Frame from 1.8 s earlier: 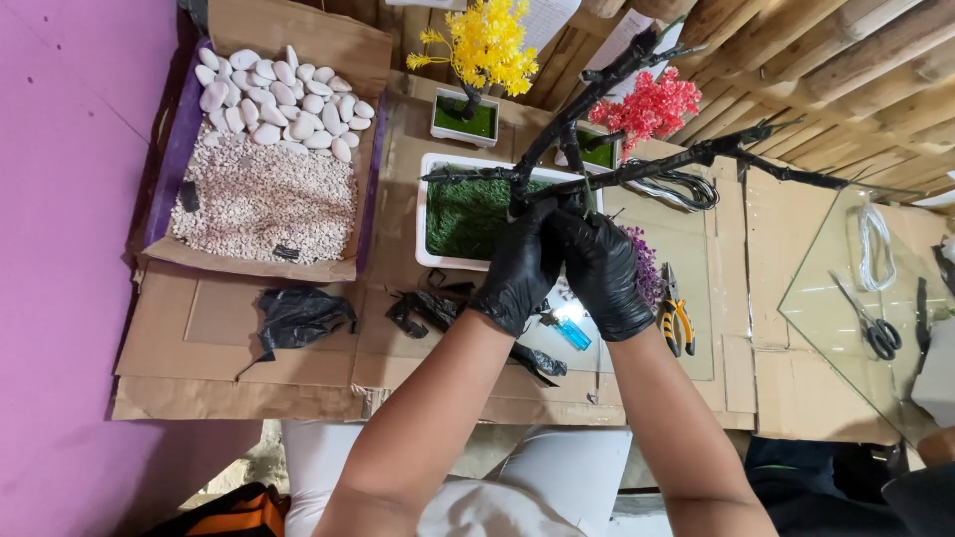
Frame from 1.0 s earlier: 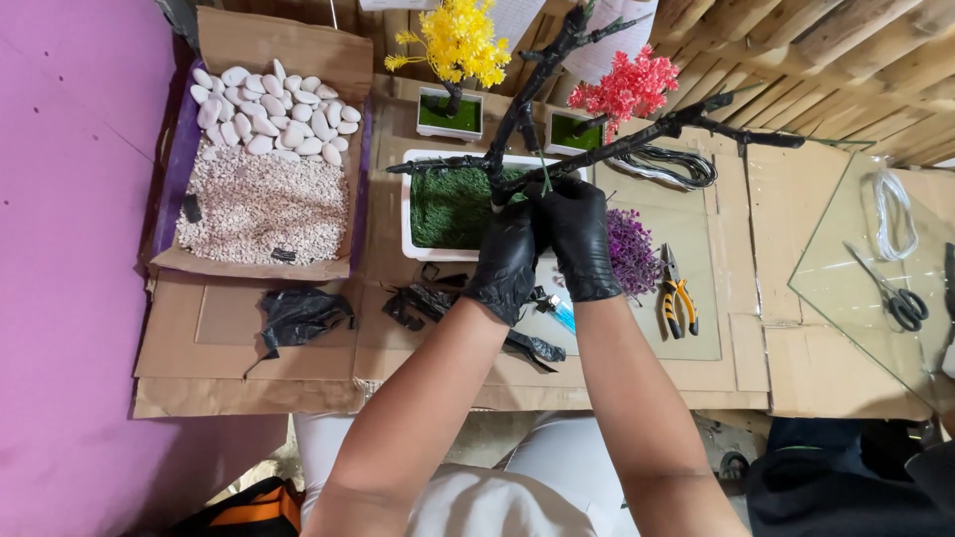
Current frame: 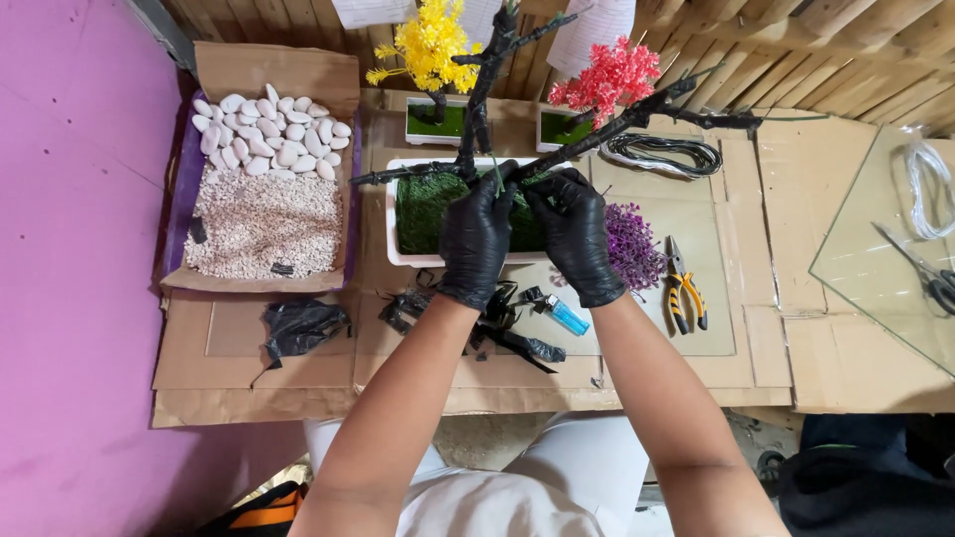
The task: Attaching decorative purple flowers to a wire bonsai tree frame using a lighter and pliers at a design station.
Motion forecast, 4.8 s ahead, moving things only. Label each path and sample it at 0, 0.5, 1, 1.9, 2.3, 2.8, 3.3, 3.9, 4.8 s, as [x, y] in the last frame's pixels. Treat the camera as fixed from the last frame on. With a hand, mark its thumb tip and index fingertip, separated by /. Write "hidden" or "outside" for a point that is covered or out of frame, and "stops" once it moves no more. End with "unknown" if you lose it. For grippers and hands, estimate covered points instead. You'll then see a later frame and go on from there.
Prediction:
blue lighter: [566, 315] [566, 315] [563, 308] [575, 212] [569, 211] [551, 204] [568, 203] [613, 275] [565, 296]
left hand: [510, 187]/[516, 162] [517, 180]/[518, 163] [522, 179]/[521, 163] [524, 180]/[521, 169] [521, 179]/[518, 166] [519, 176]/[517, 165] [522, 179]/[518, 164] [512, 295]/[514, 251] [427, 338]/[415, 321]
right hand: [518, 191]/[521, 189] [551, 183]/[551, 186] [562, 322]/[569, 297] [552, 216]/[561, 208] [555, 209]/[569, 203] [538, 202]/[554, 195] [552, 208]/[566, 187] [593, 286]/[603, 265] [566, 310]/[574, 289]

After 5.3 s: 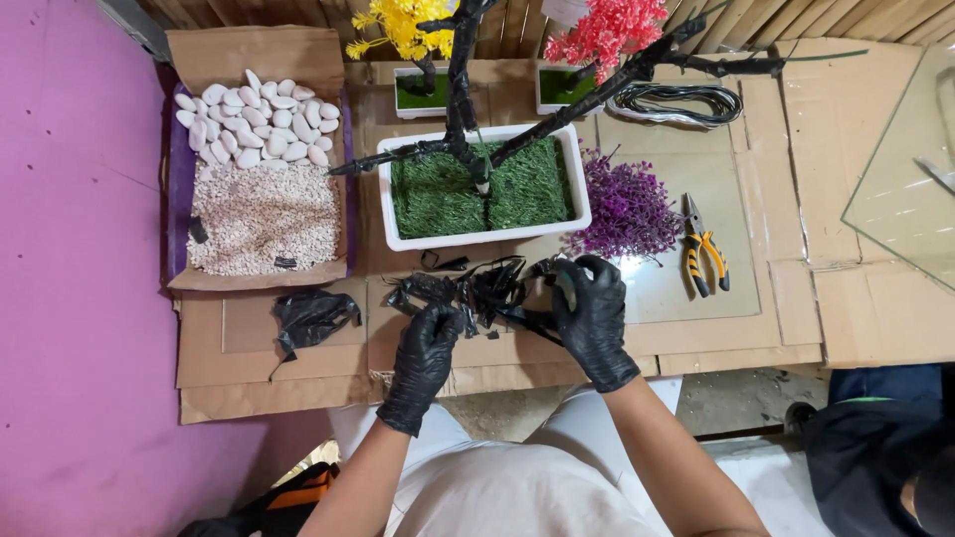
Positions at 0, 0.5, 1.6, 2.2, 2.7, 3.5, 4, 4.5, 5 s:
black plastic strip: [543, 270] [535, 276] [541, 255] [564, 286] [575, 229] [567, 239] [623, 234] [613, 242] [578, 262]
left hand: [464, 311]/[460, 315] [456, 309]/[458, 298] [439, 256]/[445, 243] [462, 268]/[451, 226] [567, 225]/[565, 212] [584, 228]/[588, 214] [585, 261]/[592, 244] [570, 298]/[576, 287] [508, 315]/[508, 313]
right hand: [559, 289]/[562, 262] [536, 278]/[534, 271] [656, 269]/[648, 265] [635, 267]/[624, 254] [595, 268]/[619, 197] [561, 254]/[562, 235] [679, 193]/[696, 182] [701, 171]/[719, 164] [684, 180]/[699, 175]

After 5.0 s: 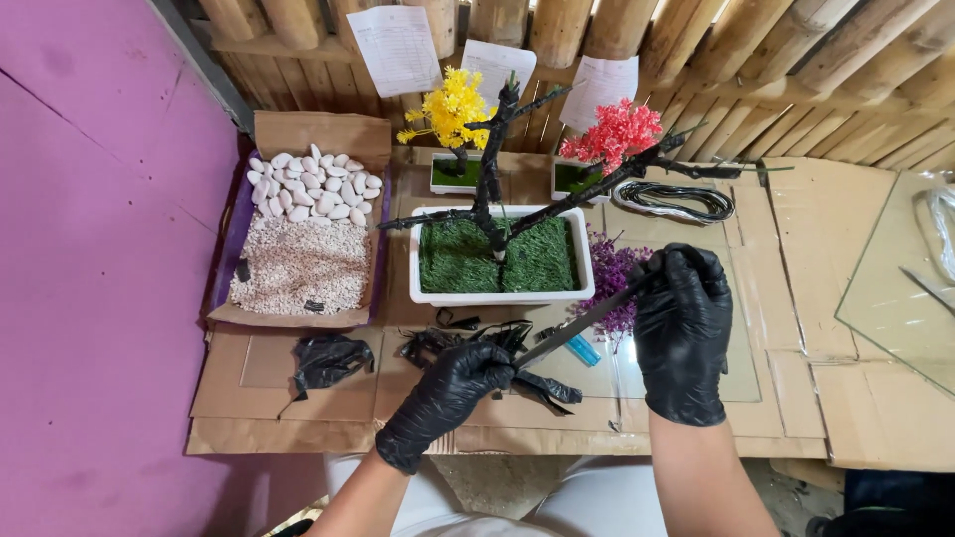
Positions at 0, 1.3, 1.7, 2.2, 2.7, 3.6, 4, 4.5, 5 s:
black plastic strip: [579, 322] [595, 206] [610, 179] [599, 186] [597, 196] [612, 177] [604, 159] [632, 198] [623, 160]
left hand: [513, 367]/[513, 366] [599, 181]/[598, 174] [612, 134]/[610, 127] [610, 143]/[610, 135] [610, 156]/[609, 149] [595, 169]/[598, 158] [609, 163]/[603, 165] [616, 162]/[613, 154] [614, 156]/[616, 146]
right hand: [667, 254]/[680, 251] [601, 223]/[606, 216] [607, 199]/[614, 194] [593, 208]/[598, 208] [590, 212]/[591, 214] [596, 183]/[605, 178] [596, 155]/[600, 142] [674, 187]/[709, 148] [615, 102]/[602, 106]

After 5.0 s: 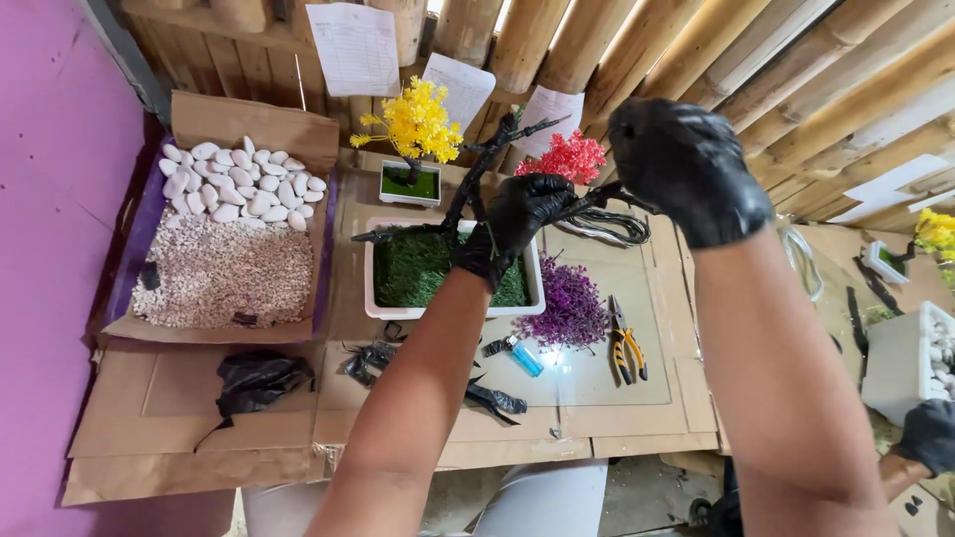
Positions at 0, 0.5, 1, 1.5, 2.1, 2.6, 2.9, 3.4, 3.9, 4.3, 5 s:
black plastic strip: [594, 191] [562, 178] [544, 182] [542, 191] [544, 247] [574, 232] [572, 235] [549, 244] [544, 235] [545, 230] [556, 187]
left hand: [577, 185]/[578, 176] [569, 175]/[564, 182] [549, 186]/[556, 182] [535, 198]/[547, 188] [564, 188]/[563, 185] [565, 238]/[570, 245] [572, 228]/[577, 240] [561, 227]/[559, 233] [543, 251]/[547, 243] [542, 236]/[536, 224] [548, 185]/[544, 190]
right hand: [604, 140]/[592, 142] [554, 160]/[571, 158] [546, 184]/[551, 174] [560, 187]/[549, 197] [552, 259]/[561, 250] [573, 259]/[586, 249] [568, 264]/[581, 248] [540, 270]/[549, 255] [539, 233]/[544, 227] [549, 230]/[548, 228] [546, 181]/[551, 164]

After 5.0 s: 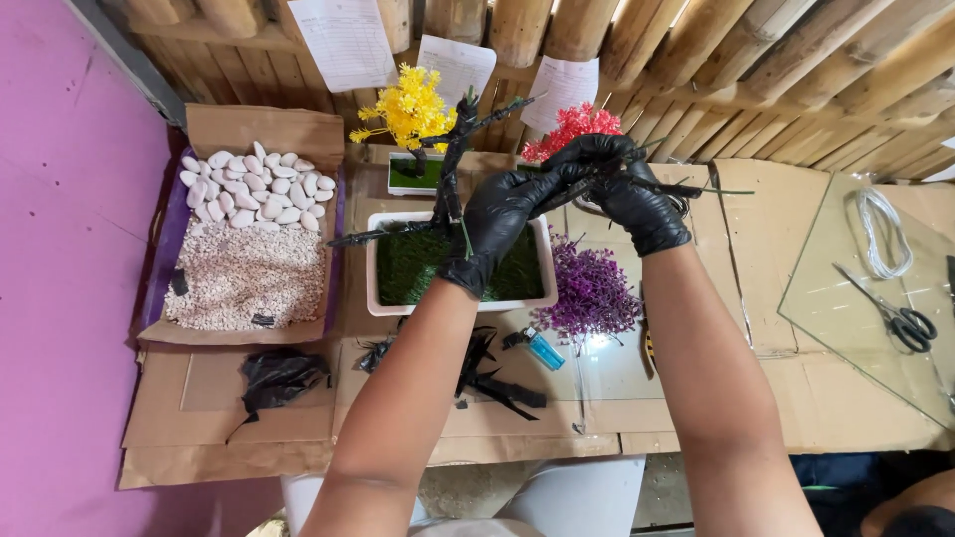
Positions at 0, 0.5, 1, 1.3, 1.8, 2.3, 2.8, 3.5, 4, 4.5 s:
black plastic strip: [563, 172] [533, 159] [526, 165] [531, 198] [574, 230] [573, 212] [582, 185] [580, 158] [567, 147] [595, 161]
left hand: [552, 170]/[550, 175] [554, 173]/[546, 171] [553, 171]/[539, 174] [543, 205]/[526, 199] [580, 250]/[574, 248] [595, 290]/[595, 274] [547, 186]/[534, 169] [583, 159]/[582, 154] [580, 141]/[572, 144] [604, 178]/[596, 171]
right hand: [550, 166]/[555, 147] [541, 149]/[540, 130] [584, 254]/[585, 234] [565, 290]/[563, 275] [596, 222]/[577, 224] [571, 214]/[576, 206] [597, 196]/[598, 188] [578, 149]/[581, 128] [648, 145]/[656, 125] [608, 241]/[611, 222]

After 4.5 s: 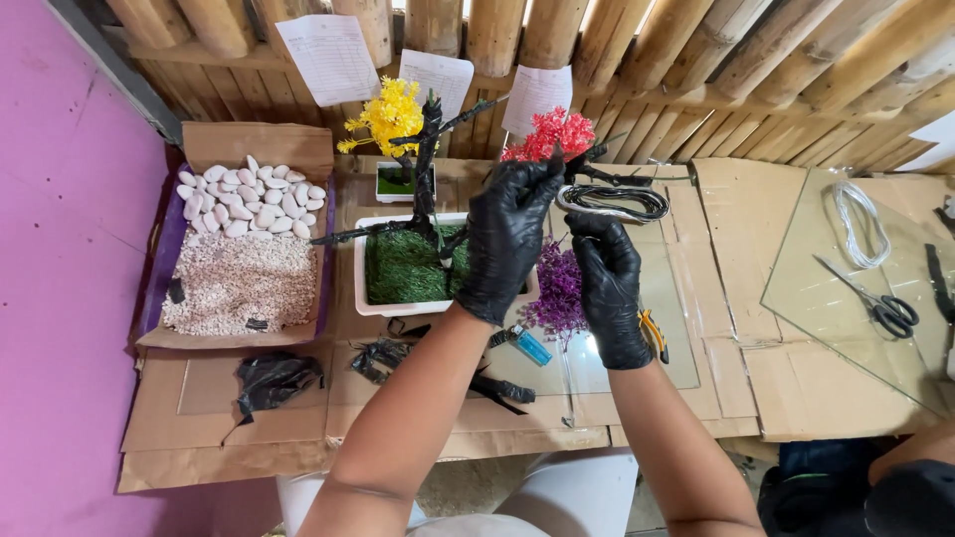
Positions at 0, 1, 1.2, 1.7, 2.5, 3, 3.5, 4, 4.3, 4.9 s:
black plastic strip: [557, 157] [556, 189] [558, 185] [564, 177] [574, 187] [573, 176] [574, 168] [565, 165] [560, 155] [562, 146]
left hand: [566, 172]/[559, 166] [584, 220]/[578, 206] [588, 253]/[583, 232] [553, 171]/[560, 164] [557, 169]/[561, 168] [554, 174]/[558, 162] [561, 162]/[565, 153] [557, 162]/[558, 154] [561, 158]/[562, 148] [569, 150]/[568, 143]
right hand: [576, 232]/[579, 215] [537, 186]/[559, 171] [543, 194]/[557, 183] [576, 191]/[583, 188] [590, 197]/[589, 195] [586, 183]/[589, 180] [575, 158]/[580, 157] [561, 149]/[569, 140] [548, 156]/[557, 138] [562, 140]/[568, 120]

